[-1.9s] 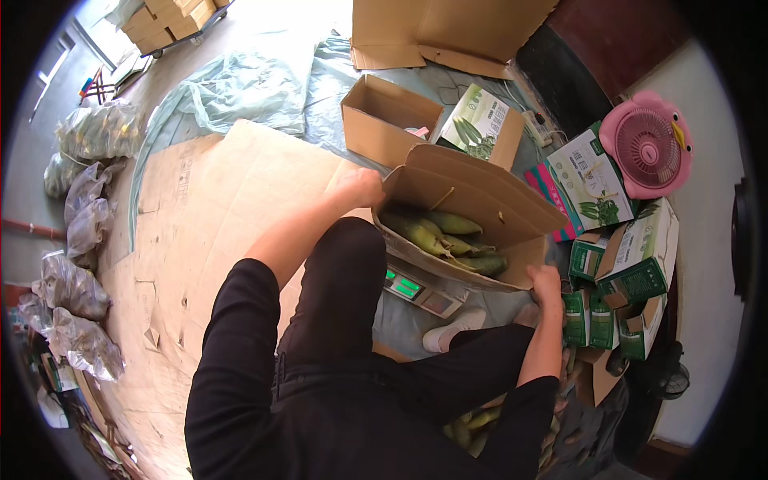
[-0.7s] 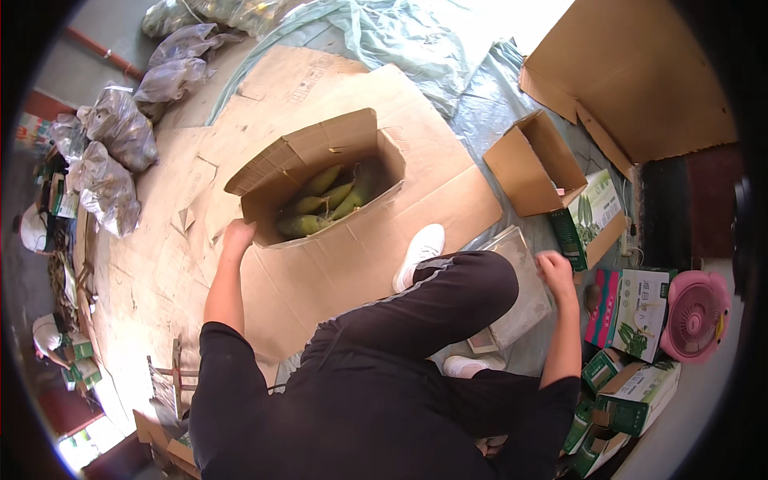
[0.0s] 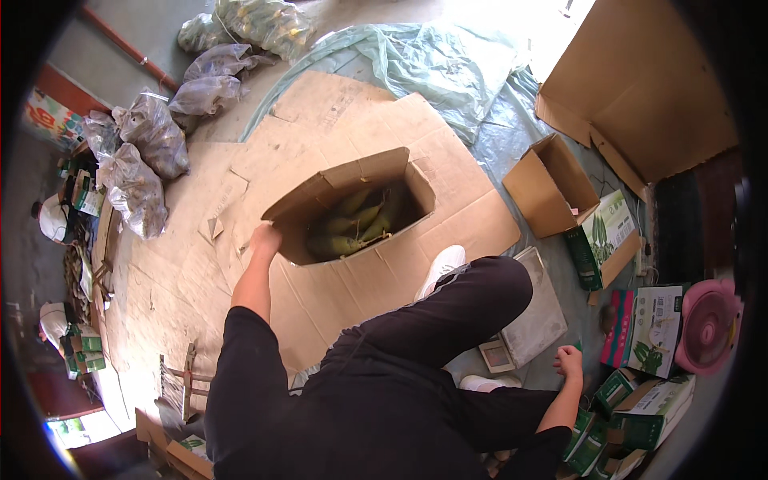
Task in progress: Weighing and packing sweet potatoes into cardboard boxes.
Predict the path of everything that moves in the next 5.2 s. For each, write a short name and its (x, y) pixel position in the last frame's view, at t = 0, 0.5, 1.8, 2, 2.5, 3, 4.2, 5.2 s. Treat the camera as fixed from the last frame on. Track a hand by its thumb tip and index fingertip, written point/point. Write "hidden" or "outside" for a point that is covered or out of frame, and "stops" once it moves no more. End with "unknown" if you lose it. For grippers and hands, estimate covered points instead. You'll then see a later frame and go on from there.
printed cardboard box filled with produce: (350, 210) (266, 247) (338, 311) (364, 338) (364, 338) hidden hidden hidden
green and white printed cardboard box: (654, 410) (654, 410) (654, 410) (654, 410) (654, 410) (654, 410) (657, 416) (576, 384)
left hand: (278, 229)/(273, 234) (246, 315)/(250, 317) (258, 210)/(250, 192) (264, 214)/(260, 204) (231, 230)/(224, 231) (263, 190)/(254, 174) (538, 268)/(546, 257) (543, 262)/(546, 251)
right hand: (558, 349)/(557, 350) (565, 345)/(563, 345) (545, 335)/(545, 333) (544, 342)/(544, 341) (549, 343)/(549, 342) (548, 331)/(547, 329) (641, 437)/(653, 434) (561, 413)/(556, 417)

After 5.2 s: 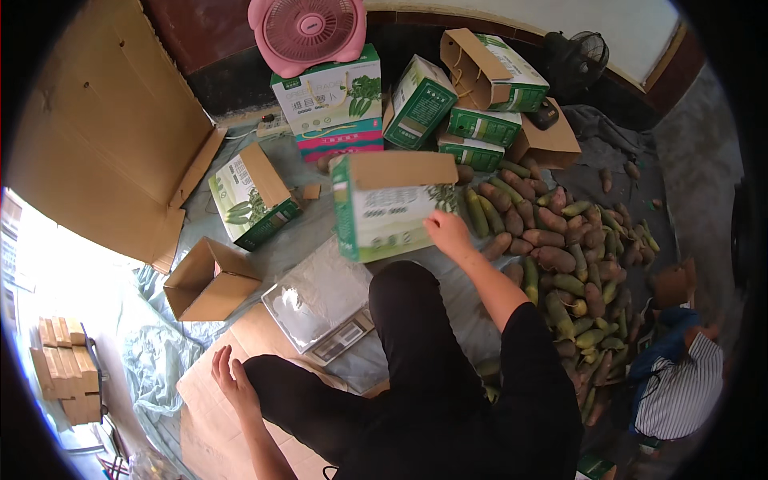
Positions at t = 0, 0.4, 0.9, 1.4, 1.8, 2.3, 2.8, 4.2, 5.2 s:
green and white printed cardboard box: (394, 204) (380, 188) (374, 182) (392, 181) (450, 195) (475, 235) (460, 242) (470, 199) (299, 281)
left hand: (234, 360)/(229, 350) (238, 358)/(233, 348) (242, 357)/(237, 346) (240, 355)/(235, 345) (239, 349)/(234, 340) (242, 344)/(237, 335) (237, 347)/(233, 336) (236, 341)/(230, 331) (264, 363)/(239, 340)
right hand: (422, 228)/(431, 227) (359, 213)/(357, 202) (313, 232)/(312, 230) (364, 230)/(358, 221) (503, 244)/(499, 229) (517, 243)/(530, 232) (468, 319)/(474, 283) (528, 210)/(527, 205) (328, 226)/(321, 214)

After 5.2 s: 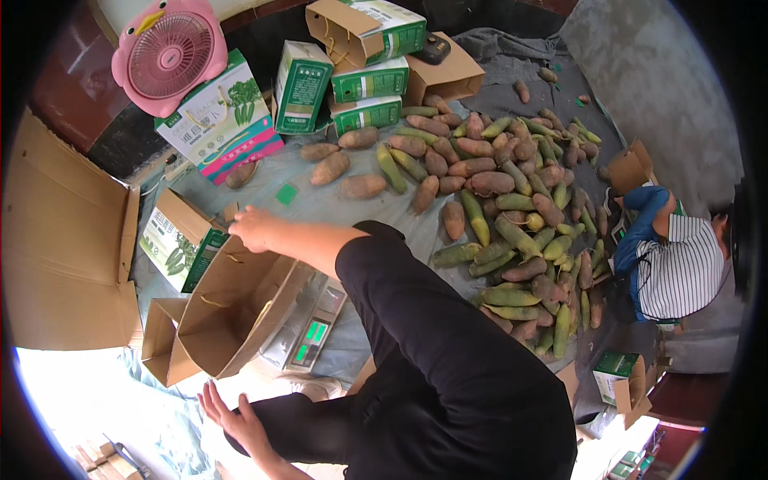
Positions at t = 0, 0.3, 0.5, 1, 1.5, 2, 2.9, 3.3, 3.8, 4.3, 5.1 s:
green and white printed cardboard box: (240, 306) (243, 297) (243, 297) (241, 300) (243, 312) stops
thick green root vegetable: (518, 238) (518, 238) (518, 238) (518, 238) (510, 229) (505, 228) (234, 231) (234, 333) hidden hidden hidden
left hand: (241, 396)/(211, 384) (267, 369)/(229, 342) (262, 365)/(235, 338) (250, 352)/(241, 342) (262, 366)/(253, 362) (262, 364)/(253, 360) (265, 361)/(258, 356) (265, 359)/(257, 353) (261, 361)/(255, 356) (254, 361)/(248, 357) (253, 364)/(247, 362)
right hand: (246, 243)/(236, 234) (265, 209)/(259, 195) (349, 183)/(345, 178) (511, 242)/(513, 236) (522, 254)/(533, 234) (505, 253)/(520, 241) (281, 238)/(250, 206) (247, 319)/(240, 313) (266, 223)/(258, 202) (508, 267)/(511, 259) (538, 296)/(541, 276)

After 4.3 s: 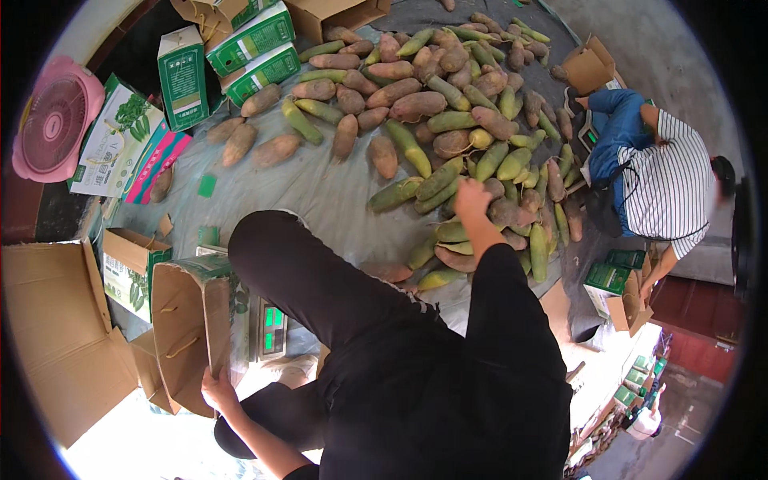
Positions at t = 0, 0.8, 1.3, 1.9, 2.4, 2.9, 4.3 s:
green and white printed cardboard box: (192, 334) (196, 334) (197, 331) (194, 352) (193, 341) stops
plump brown sweet potato: (502, 211) (499, 210) (423, 147) (136, 306) hidden hidden (212, 293)
green root vegetable: (454, 232) (454, 232) (454, 232) (454, 232) (454, 232) (454, 232) (405, 186)
left hand: (222, 370)/(216, 368) (222, 372)/(217, 371) (230, 363)/(223, 360) (227, 363)/(221, 361) (226, 366)/(221, 364) (225, 365)/(218, 364) (235, 366)/(232, 360)
right hand: (460, 198)/(462, 187) (504, 223)/(502, 200) (427, 164)/(441, 128) (156, 332)/(132, 284) (172, 305)/(154, 279) (392, 174)/(394, 164) (420, 182)/(426, 163)

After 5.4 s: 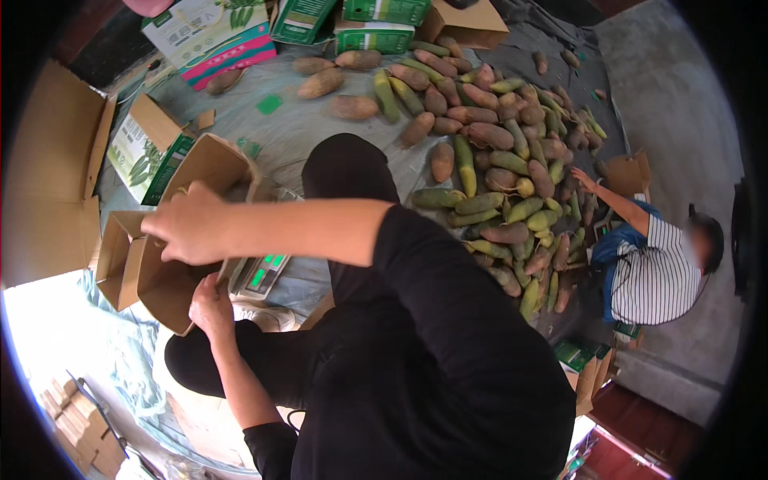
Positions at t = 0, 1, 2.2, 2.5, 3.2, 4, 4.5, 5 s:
long yellow-green root vegetable: hidden hidden (427, 112) (220, 131) hidden hidden hidden hidden
slender reddish sweet potato: (464, 278) (464, 278) (464, 278) (464, 278) (464, 278) hidden hidden (449, 201)
left hand: (221, 282)/(218, 275) (218, 279)/(209, 271) (244, 279)/(237, 270) (246, 277)/(239, 268) (240, 274)/(235, 266) (240, 278)/(235, 269) (245, 279)/(239, 273) (251, 277)/(244, 273)
right hand: (169, 261)/(153, 228) (460, 275)/(466, 263) (475, 95)/(465, 88) (326, 46)/(305, 41) (439, 147)/(438, 139) (451, 267)/(457, 263) (449, 275)/(452, 269) (464, 189)/(469, 182)

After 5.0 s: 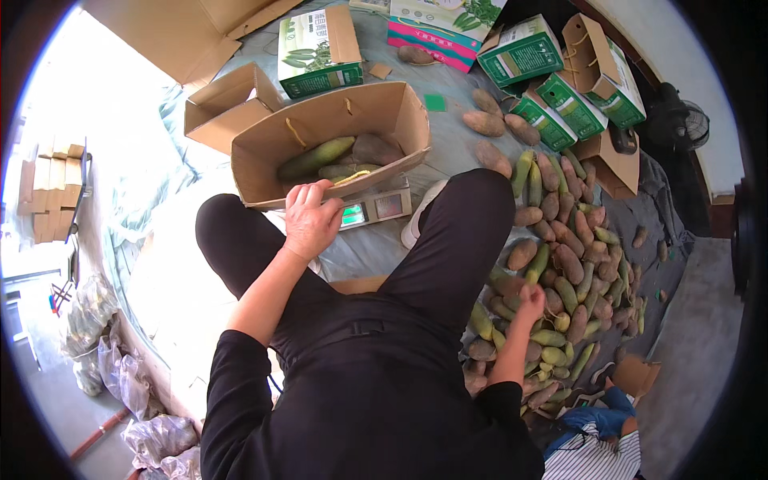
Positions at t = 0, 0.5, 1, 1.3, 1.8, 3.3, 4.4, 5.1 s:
green and white printed cardboard box: (330, 144) (328, 146) (337, 145) (337, 149) (343, 153) (334, 146) stops
slender reddish sweet potato: (510, 286) (432, 114) hidden hidden hidden hidden hidden hidden
tapered light green root vegetable: (501, 348) (501, 348) (501, 348) (501, 348) (501, 348) hidden (491, 119) hidden
left hand: (340, 213)/(339, 205) (340, 214)/(340, 205) (336, 207)/(336, 199) (331, 207)/(332, 198) (330, 205)/(331, 194) (321, 205)/(323, 191) (332, 209)/(333, 194) (324, 205)/(328, 191)
right hand: (525, 287)/(531, 284) (489, 126)/(491, 105) (537, 227)/(539, 222) (483, 321)/(484, 320) (465, 331)/(464, 332) (480, 344)/(486, 339) (523, 123)/(525, 120) (500, 299)/(502, 299)

